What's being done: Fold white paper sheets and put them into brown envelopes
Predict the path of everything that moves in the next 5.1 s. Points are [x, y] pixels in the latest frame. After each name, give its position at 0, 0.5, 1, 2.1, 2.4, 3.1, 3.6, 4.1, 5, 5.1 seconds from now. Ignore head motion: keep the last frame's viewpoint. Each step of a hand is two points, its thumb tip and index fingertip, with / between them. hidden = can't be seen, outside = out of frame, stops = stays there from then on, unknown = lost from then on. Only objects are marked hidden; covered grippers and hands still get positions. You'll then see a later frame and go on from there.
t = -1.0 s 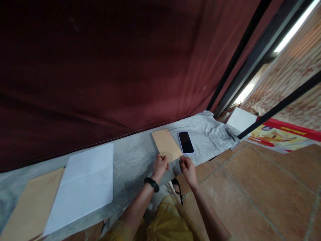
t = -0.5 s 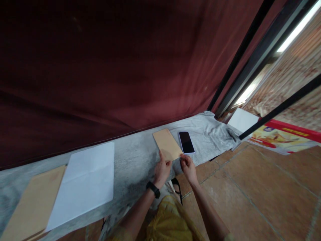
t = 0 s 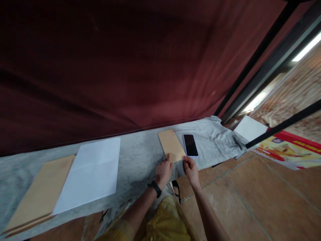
left hand: [171, 164]/[169, 155] [171, 165]/[173, 158] [153, 181]/[156, 174] [96, 201]/[91, 190] [96, 201]/[92, 190] [97, 201]/[91, 190] [97, 200]/[92, 189] [96, 199]/[93, 189] stops
right hand: [186, 163]/[184, 158] [186, 163]/[184, 159] [177, 172]/[174, 170] [121, 194]/[113, 187] [122, 194]/[114, 187] [121, 193]/[115, 186] [121, 192]/[115, 186] [121, 194]/[116, 182] [120, 192]/[112, 188] [118, 192]/[110, 190]

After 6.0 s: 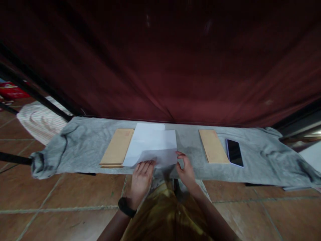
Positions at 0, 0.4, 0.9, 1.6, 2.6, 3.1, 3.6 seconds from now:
white paper sheet: [160, 148] [181, 159] [183, 159] [185, 154] stops
left hand: [151, 170]/[156, 163] [174, 187]/[183, 179] [159, 171]/[165, 161] [168, 156]/[167, 149] [178, 161]/[181, 152] [174, 163]/[173, 153] [172, 157]/[169, 152]
right hand: [178, 164]/[175, 157] [198, 172]/[194, 166] [202, 174]/[199, 169] [202, 165]/[203, 157] [181, 161]/[181, 153] [189, 165]/[191, 155] [183, 170]/[185, 160]

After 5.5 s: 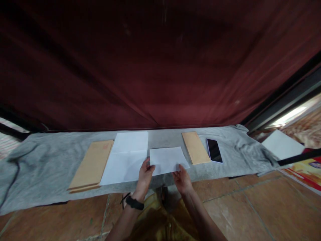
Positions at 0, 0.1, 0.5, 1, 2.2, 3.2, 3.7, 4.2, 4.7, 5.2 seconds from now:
left hand: [156, 165]/[152, 159] [155, 166]/[151, 159] [153, 166]/[150, 157] [158, 166]/[159, 157] [166, 162]/[167, 155] [164, 165]/[168, 158] [166, 165]/[168, 158] [166, 165]/[168, 159] [168, 164]/[169, 155] [163, 164]/[162, 153]
right hand: [178, 164]/[178, 166] [178, 165]/[178, 168] [178, 168]/[173, 166] [169, 169]/[165, 161] [168, 165]/[167, 158] [171, 168]/[167, 158] [172, 168]/[168, 159] [171, 168]/[168, 159] [170, 156]/[166, 152] [171, 161]/[169, 153]

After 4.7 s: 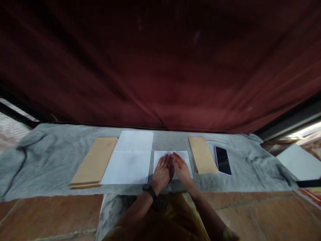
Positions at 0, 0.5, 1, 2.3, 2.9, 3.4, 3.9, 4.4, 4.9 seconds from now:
left hand: [172, 169]/[174, 159] [167, 168]/[166, 157] [172, 169]/[174, 159] [172, 169]/[173, 160] [173, 166]/[173, 158] [174, 167]/[174, 157] [171, 166]/[170, 156] [169, 167]/[169, 158] [173, 172]/[174, 160]
right hand: [174, 161]/[170, 155] [175, 166]/[174, 157] [178, 165]/[175, 157] [175, 162]/[172, 156] [180, 171]/[175, 163] [180, 171]/[175, 164] [181, 171]/[176, 164] [173, 168]/[169, 159] [176, 167]/[173, 158]

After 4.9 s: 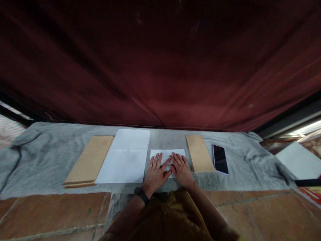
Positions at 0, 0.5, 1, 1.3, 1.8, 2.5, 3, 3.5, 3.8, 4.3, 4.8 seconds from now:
left hand: [169, 172]/[170, 159] [170, 172]/[170, 158] [165, 167]/[166, 157] [169, 178]/[172, 169] [167, 183]/[171, 176] [167, 183]/[172, 175] [166, 169]/[170, 164] [169, 161]/[171, 152] [167, 170]/[171, 162] [167, 181]/[172, 173] [168, 180]/[172, 173]
right hand: [172, 166]/[170, 157] [179, 170]/[175, 161] [179, 171]/[175, 160] [175, 169]/[172, 160] [170, 164]/[166, 156] [177, 167]/[175, 158] [172, 175]/[168, 167] [173, 173]/[169, 165] [173, 174]/[169, 166] [172, 167]/[166, 161] [172, 167]/[166, 160]

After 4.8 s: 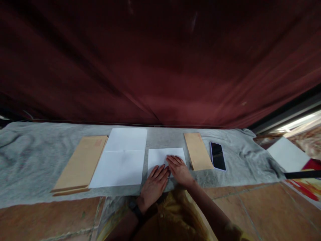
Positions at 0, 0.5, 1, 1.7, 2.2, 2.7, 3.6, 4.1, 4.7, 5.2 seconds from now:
left hand: [167, 180]/[171, 172] [167, 181]/[172, 174] [166, 179]/[170, 172] [165, 168]/[164, 157] [168, 166]/[169, 156] [167, 164]/[164, 153] [163, 165]/[161, 153] [169, 165]/[170, 155] [166, 167]/[167, 156] [169, 181]/[171, 171]
right hand: [171, 166]/[165, 160] [171, 167]/[164, 161] [169, 163]/[166, 155] [172, 166]/[172, 156] [176, 166]/[177, 157] [177, 166]/[176, 156] [175, 164]/[174, 154] [175, 165]/[175, 154] stops

